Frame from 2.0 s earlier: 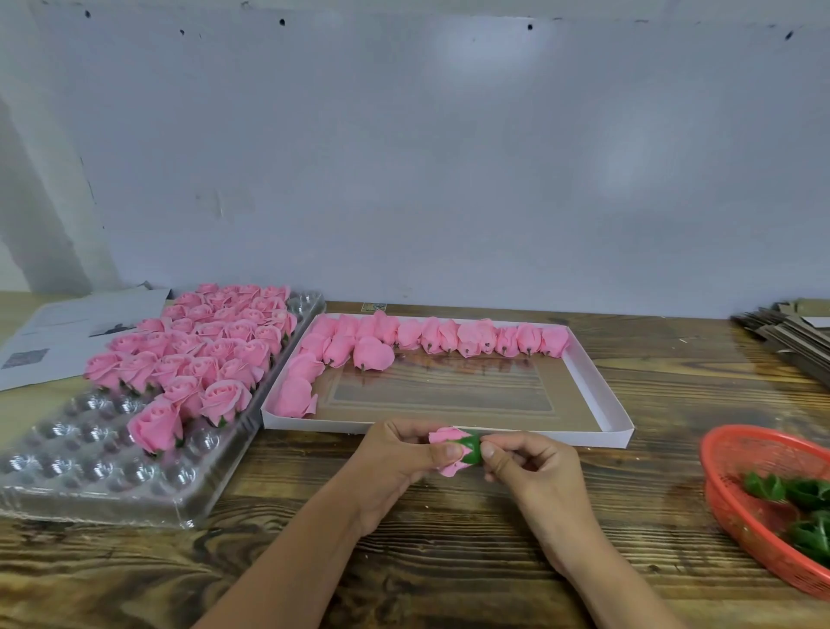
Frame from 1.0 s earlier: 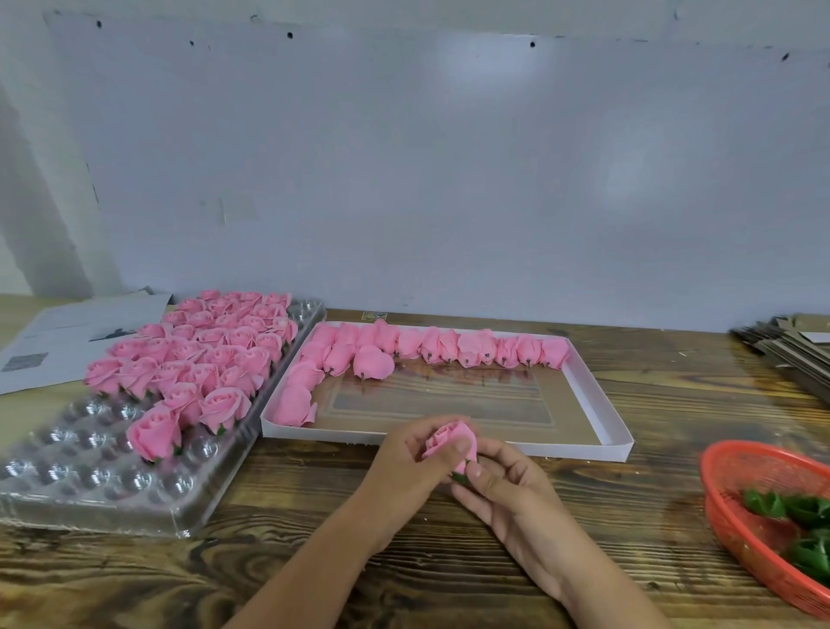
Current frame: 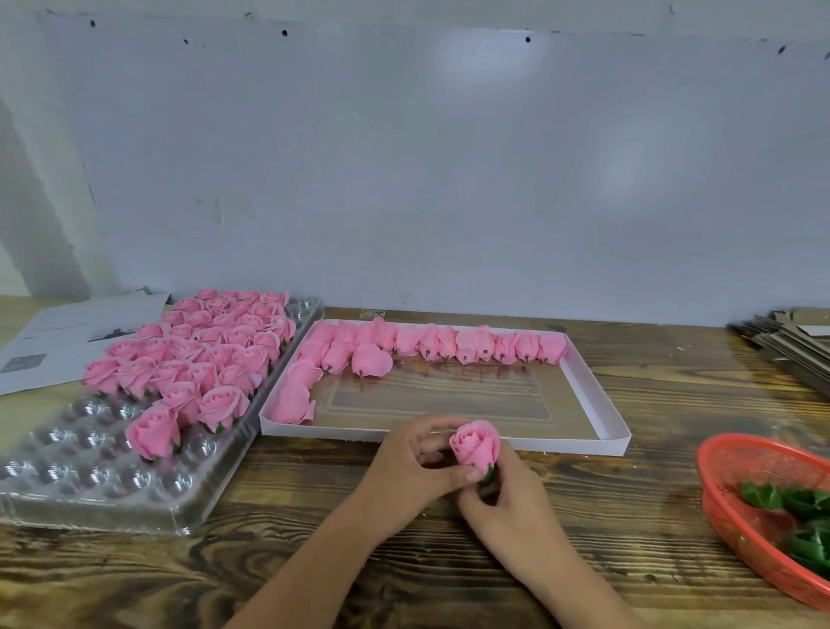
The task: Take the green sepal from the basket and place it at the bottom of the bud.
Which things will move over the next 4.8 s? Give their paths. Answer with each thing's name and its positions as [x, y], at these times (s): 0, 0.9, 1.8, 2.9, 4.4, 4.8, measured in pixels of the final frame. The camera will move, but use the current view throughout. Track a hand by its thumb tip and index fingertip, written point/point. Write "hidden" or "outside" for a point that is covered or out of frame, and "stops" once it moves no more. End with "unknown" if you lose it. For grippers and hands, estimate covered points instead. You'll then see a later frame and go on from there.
pink rose with green sepal: [476, 446] [460, 465] [477, 470] [470, 455] stops
left hand: [487, 470]/[483, 417] [496, 447]/[502, 440] [485, 433]/[503, 427] [504, 467]/[495, 423] [489, 482]/[483, 400] [489, 484]/[482, 408]
right hand: [457, 482]/[451, 452] [447, 485]/[437, 472] [440, 477]/[430, 468] [450, 470]/[436, 454] [453, 478]/[453, 445] [446, 482]/[452, 446]

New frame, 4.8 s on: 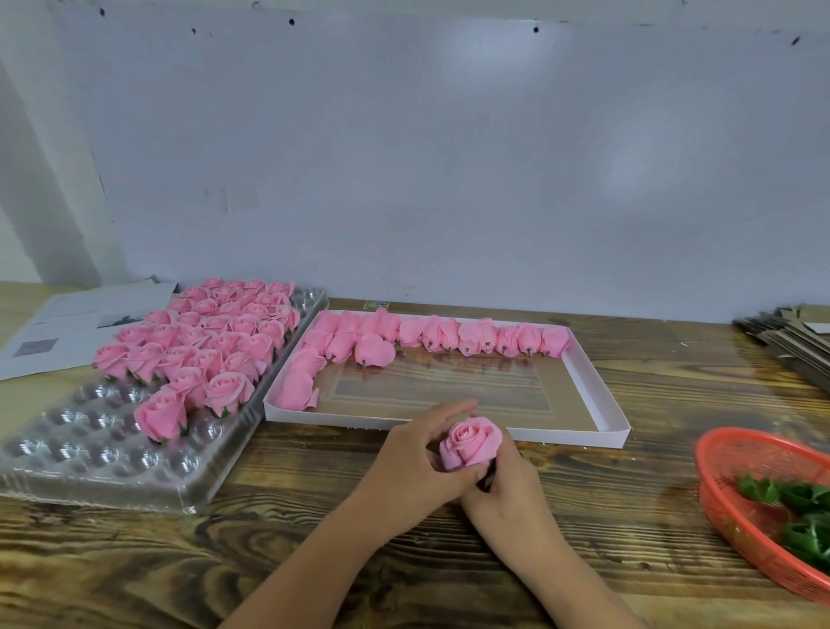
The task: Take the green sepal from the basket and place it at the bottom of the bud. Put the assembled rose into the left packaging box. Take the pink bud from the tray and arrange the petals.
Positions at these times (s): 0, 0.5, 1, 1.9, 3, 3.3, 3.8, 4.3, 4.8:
pink rose with green sepal: [471, 444] [374, 429] [30, 372] [112, 377] [125, 376] [127, 377] [120, 382] stops
left hand: [487, 471]/[481, 396] [393, 463]/[391, 399] [64, 403]/[39, 335] [130, 398]/[109, 352] [142, 400]/[118, 361] [141, 402]/[112, 366] [100, 389]/[82, 348] [338, 447]/[343, 434] [376, 446]/[378, 455]
right hand: [445, 468]/[451, 434] [452, 472]/[465, 415] [451, 469]/[463, 412] [452, 467]/[463, 413] [451, 466]/[461, 414] [451, 465]/[461, 415] [450, 467]/[460, 415] [455, 464]/[453, 448] [577, 441]/[577, 435]

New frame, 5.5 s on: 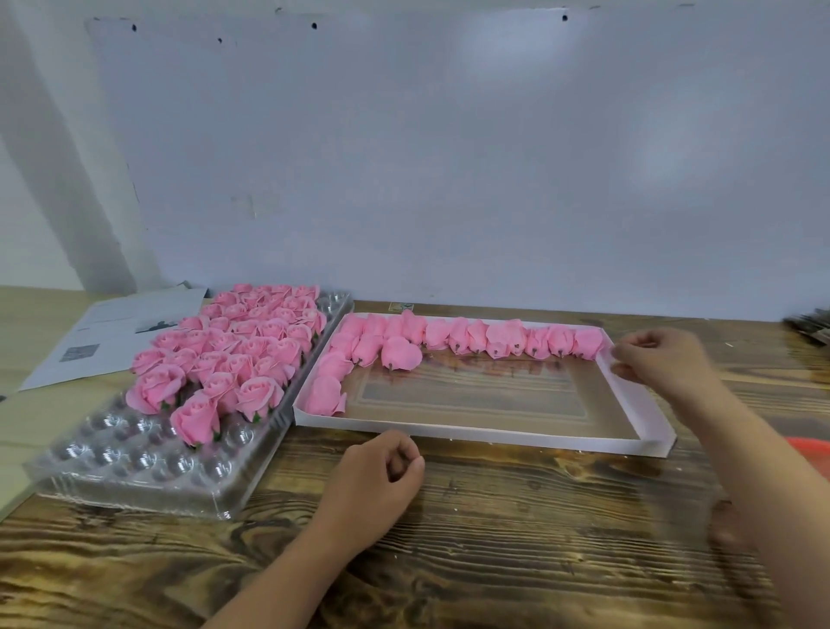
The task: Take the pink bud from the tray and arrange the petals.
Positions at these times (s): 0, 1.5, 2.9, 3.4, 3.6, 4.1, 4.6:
pink rose bud: [589, 342] [578, 330] [538, 367] [491, 395] [484, 399] [456, 411] [442, 407]
left hand: [421, 460]/[419, 469] [427, 464]/[423, 470] [427, 465]/[424, 471] [511, 412]/[517, 418] [514, 397]/[518, 408] [496, 407]/[511, 401] [482, 390]/[503, 399]
right hand: [617, 356]/[614, 357] [578, 349]/[588, 345] [537, 373]/[541, 361] [491, 407]/[482, 394] [488, 408]/[469, 396] [464, 427]/[442, 415] [456, 436]/[445, 415]

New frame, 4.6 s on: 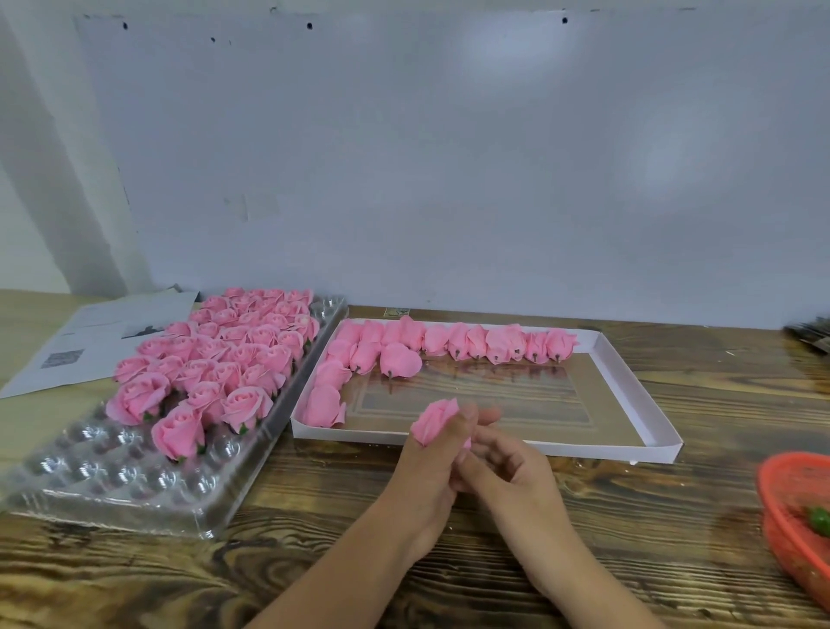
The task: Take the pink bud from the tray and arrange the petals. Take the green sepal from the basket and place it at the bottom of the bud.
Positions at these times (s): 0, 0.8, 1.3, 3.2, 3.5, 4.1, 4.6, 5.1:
pink rose bud: [437, 423] [441, 445] [445, 459] hidden hidden hidden hidden hidden
left hand: [479, 404]/[501, 412] [459, 402]/[492, 416] [460, 393]/[490, 419] unknown
right hand: [451, 451]/[440, 429] [437, 468]/[442, 432] [458, 457]/[436, 458] unknown

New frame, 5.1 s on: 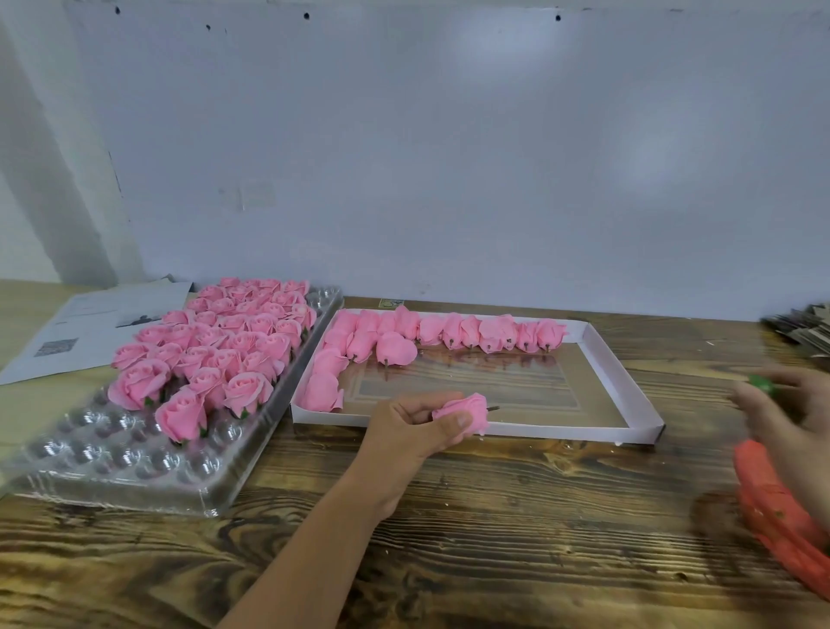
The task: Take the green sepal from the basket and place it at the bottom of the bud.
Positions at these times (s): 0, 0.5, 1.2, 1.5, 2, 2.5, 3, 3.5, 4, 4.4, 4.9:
pink rose bud: hidden [465, 418] [463, 424] [461, 424] [468, 424] [468, 433] [476, 425] [448, 427] [440, 427] [444, 425] [459, 418]
green sepal: hidden [499, 418] [487, 424] [481, 426] [489, 422] [488, 432] [501, 437] [482, 452] [461, 468] [471, 455] [465, 458]

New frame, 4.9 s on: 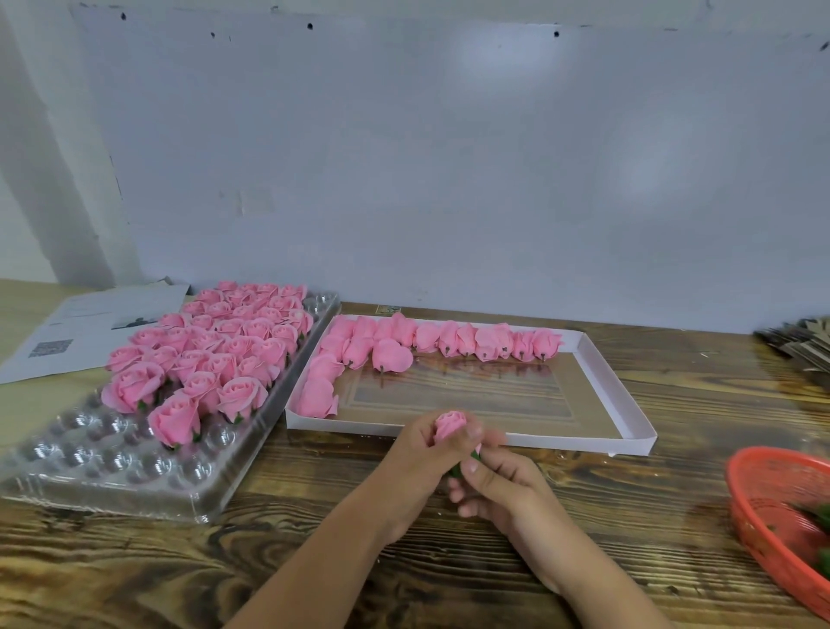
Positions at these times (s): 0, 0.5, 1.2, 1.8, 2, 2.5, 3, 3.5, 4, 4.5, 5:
pink rose bud: [453, 427] [469, 426] [477, 426] [474, 443] [449, 443] [469, 438] [457, 444] [472, 454] [471, 443] [478, 442] [456, 462]
green sepal: [458, 467] [472, 452] [469, 456] hidden hidden hidden hidden hidden hidden hidden hidden
left hand: [486, 416]/[501, 434] [476, 423]/[471, 396] [481, 420]/[474, 392] [478, 415]/[476, 391] [488, 435]/[494, 434] [509, 464]/[498, 408] [493, 453]/[502, 441] [481, 419]/[492, 427] [488, 422]/[492, 393] [495, 424]/[508, 418] [485, 424]/[493, 420]
right hand: [458, 462]/[436, 469] [470, 454]/[450, 459] [472, 450]/[458, 427] [453, 462]/[447, 445] [442, 473]/[436, 445] [463, 460]/[449, 444] [451, 469]/[443, 446] [448, 472]/[441, 459] [458, 458]/[446, 433] [463, 454]/[454, 429] [442, 482]/[433, 464]

